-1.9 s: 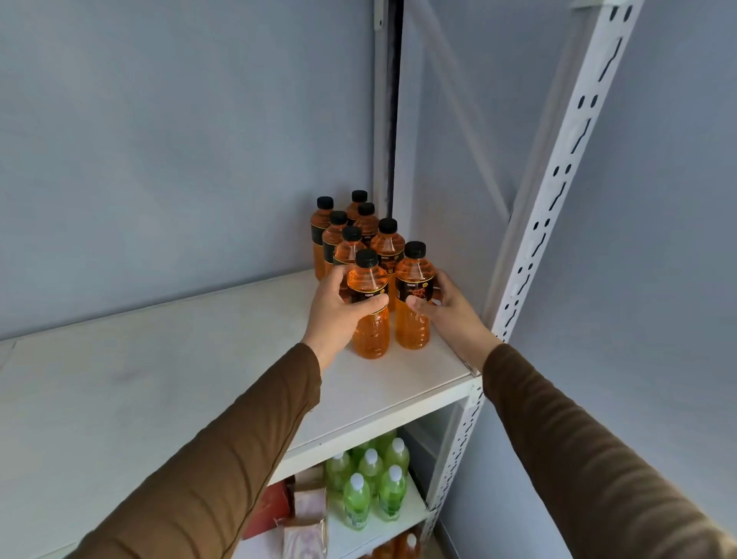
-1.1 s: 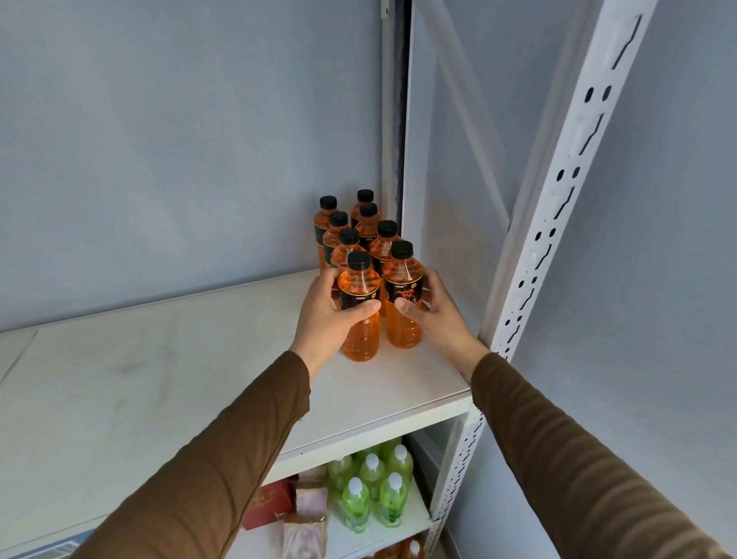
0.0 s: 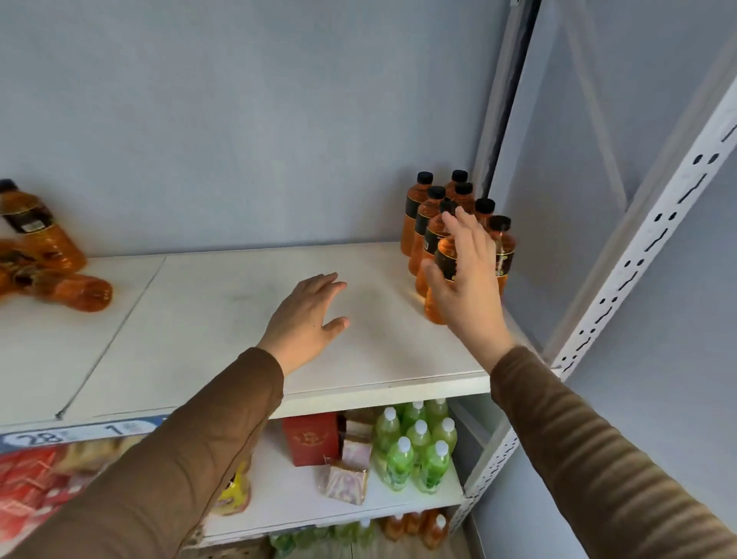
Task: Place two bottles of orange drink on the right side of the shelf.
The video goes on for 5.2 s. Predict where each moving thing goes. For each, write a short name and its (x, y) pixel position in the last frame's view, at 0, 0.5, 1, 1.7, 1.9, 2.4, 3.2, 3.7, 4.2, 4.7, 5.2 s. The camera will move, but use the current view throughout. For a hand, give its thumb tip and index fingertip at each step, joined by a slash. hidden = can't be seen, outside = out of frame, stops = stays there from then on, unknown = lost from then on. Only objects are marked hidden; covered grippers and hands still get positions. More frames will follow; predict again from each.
orange drink bottle with black cap: (37, 226) (37, 226) (37, 226) (37, 226) (34, 230) (44, 237) (29, 228) (135, 244) (241, 253) (308, 232) (343, 219)
orange drink bottle with black cap: (63, 288) (63, 288) (63, 288) (63, 288) (55, 294) (64, 301) (58, 287) (159, 290) (285, 279) (355, 239) (378, 218)
left hand: (346, 315)/(343, 278) (109, 344)/(109, 299) outside outside (1, 243)/outside (29, 234)/(37, 220) (28, 230)/(26, 213) (132, 245)/(139, 224) (251, 254)/(248, 235) (325, 231)/(314, 216) (361, 222)/(345, 209)
right hand: (429, 259)/(449, 214) (156, 308)/(168, 256) outside/(22, 245) (22, 275)/(54, 256) (27, 281)/(61, 268) (40, 305)/(77, 279) (36, 297)/(67, 277) (138, 300)/(175, 277) (269, 290)/(295, 265) (341, 250)/(364, 228) (362, 226)/(384, 209)

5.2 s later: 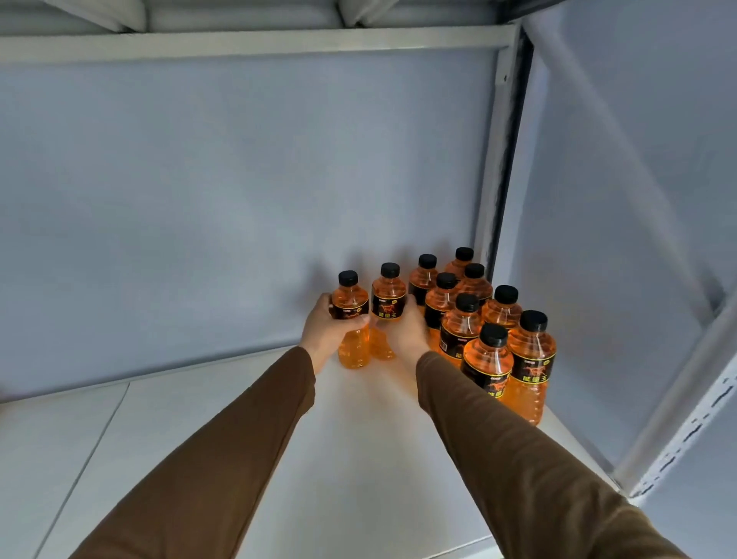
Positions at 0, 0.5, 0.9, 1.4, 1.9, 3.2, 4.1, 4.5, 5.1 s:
left hand: (370, 318)/(349, 302) (369, 309)/(350, 293) (365, 309)/(345, 291) (369, 307)/(350, 291) (368, 317)/(349, 299) (37, 487)/(20, 431) outside outside outside
right hand: (370, 319)/(392, 295) (374, 310)/(391, 286) (375, 314)/(391, 289) (375, 311)/(390, 289) (377, 318)/(389, 299) (76, 446)/(94, 395) outside outside outside

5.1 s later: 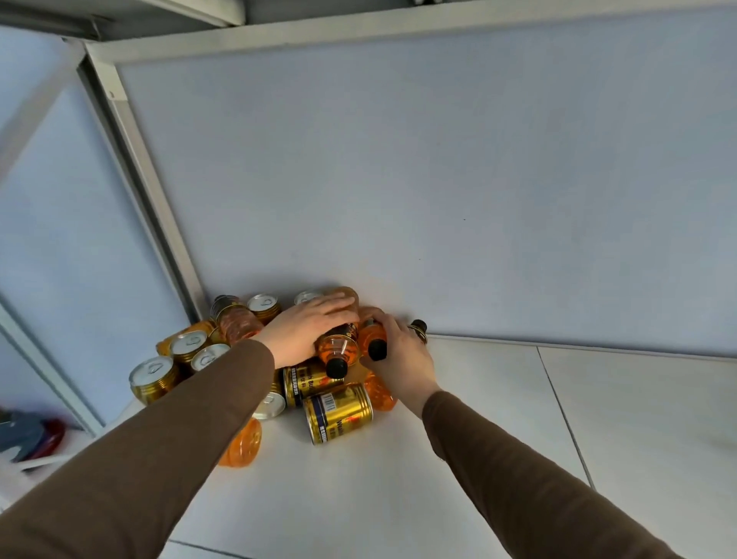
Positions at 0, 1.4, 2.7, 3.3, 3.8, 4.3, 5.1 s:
orange drink bottle with black cap: (339, 334) (401, 353) (555, 415) outside outside outside outside
orange drink bottle with black cap: (372, 335) (476, 306) (636, 388) outside outside outside outside
left hand: (324, 339)/(359, 313) (417, 344)/(408, 324) (596, 431)/(549, 376) outside outside outside outside
right hand: (362, 358)/(374, 313) (462, 276)/(472, 265) (611, 368)/(624, 334) outside outside outside outside

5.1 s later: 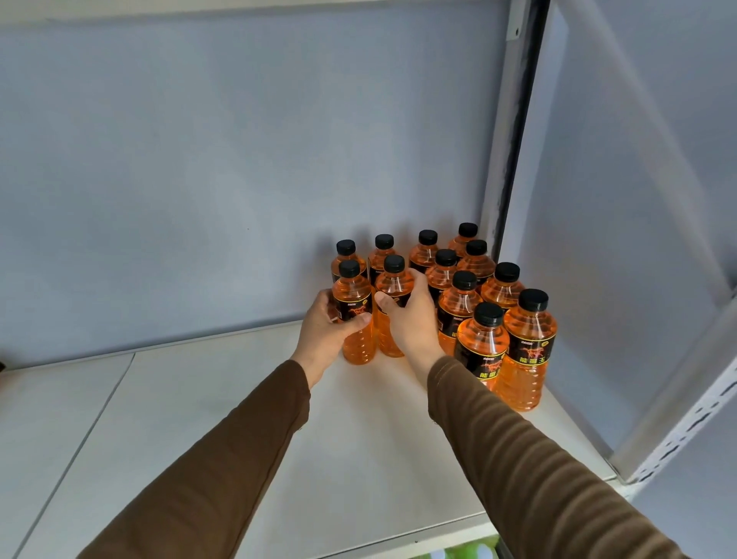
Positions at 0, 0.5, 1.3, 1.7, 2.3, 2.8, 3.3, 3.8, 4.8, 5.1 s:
left hand: (371, 313)/(349, 292) (352, 342)/(327, 292) (15, 493)/outside outside outside outside outside outside outside outside
right hand: (380, 292)/(406, 266) (382, 300)/(416, 266) (37, 493)/(59, 418) outside outside outside outside outside outside outside

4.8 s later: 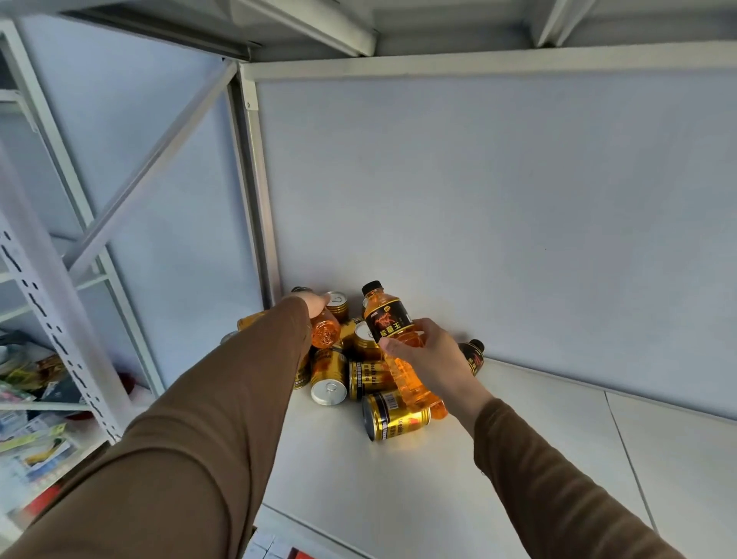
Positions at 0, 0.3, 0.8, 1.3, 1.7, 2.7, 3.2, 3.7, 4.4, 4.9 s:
orange drink bottle with black cap: (402, 349) (406, 348) (390, 341) (398, 368) (491, 442) outside outside outside outside outside
orange drink bottle with black cap: (318, 319) (315, 314) (293, 268) (297, 307) (379, 370) outside outside outside outside outside
left hand: (331, 292)/(313, 301) (325, 289)/(309, 300) (311, 257)/(290, 257) (297, 284)/(301, 292) (392, 369)/(389, 339) outside outside outside outside outside
right hand: (383, 332)/(406, 321) (389, 330)/(411, 317) (376, 330)/(398, 317) (381, 364)/(404, 340) (474, 453)/(494, 418) outside outside outside outside outside

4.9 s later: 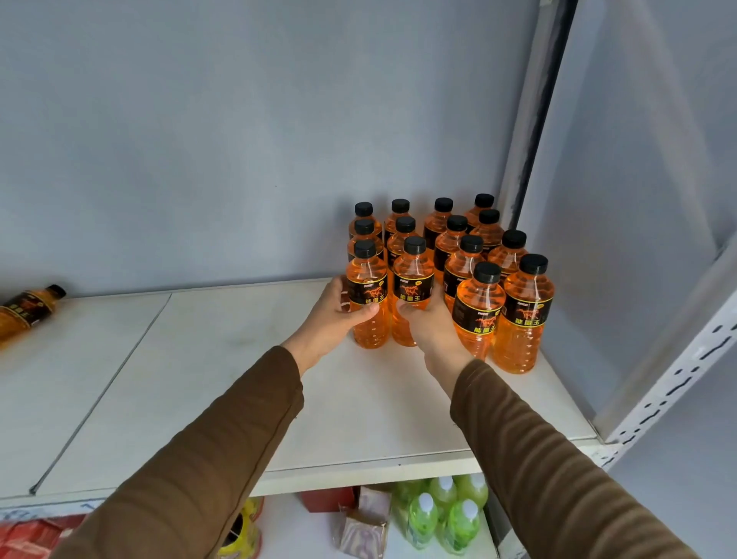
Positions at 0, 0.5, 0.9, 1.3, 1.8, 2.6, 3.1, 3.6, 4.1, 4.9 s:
orange drink bottle with black cap: (24, 313) (24, 313) (24, 313) (24, 313) (24, 313) (24, 313) (22, 330) (20, 330) (32, 336) outside
left hand: (381, 303)/(365, 276) (337, 357)/(321, 308) (222, 397)/(203, 339) (49, 443)/(35, 377) outside outside outside outside outside outside
right hand: (398, 298)/(425, 270) (400, 314)/(427, 289) (255, 375)/(271, 334) (67, 434)/(87, 378) outside outside outside/(29, 320) outside/(10, 332) outside/(31, 333) outside

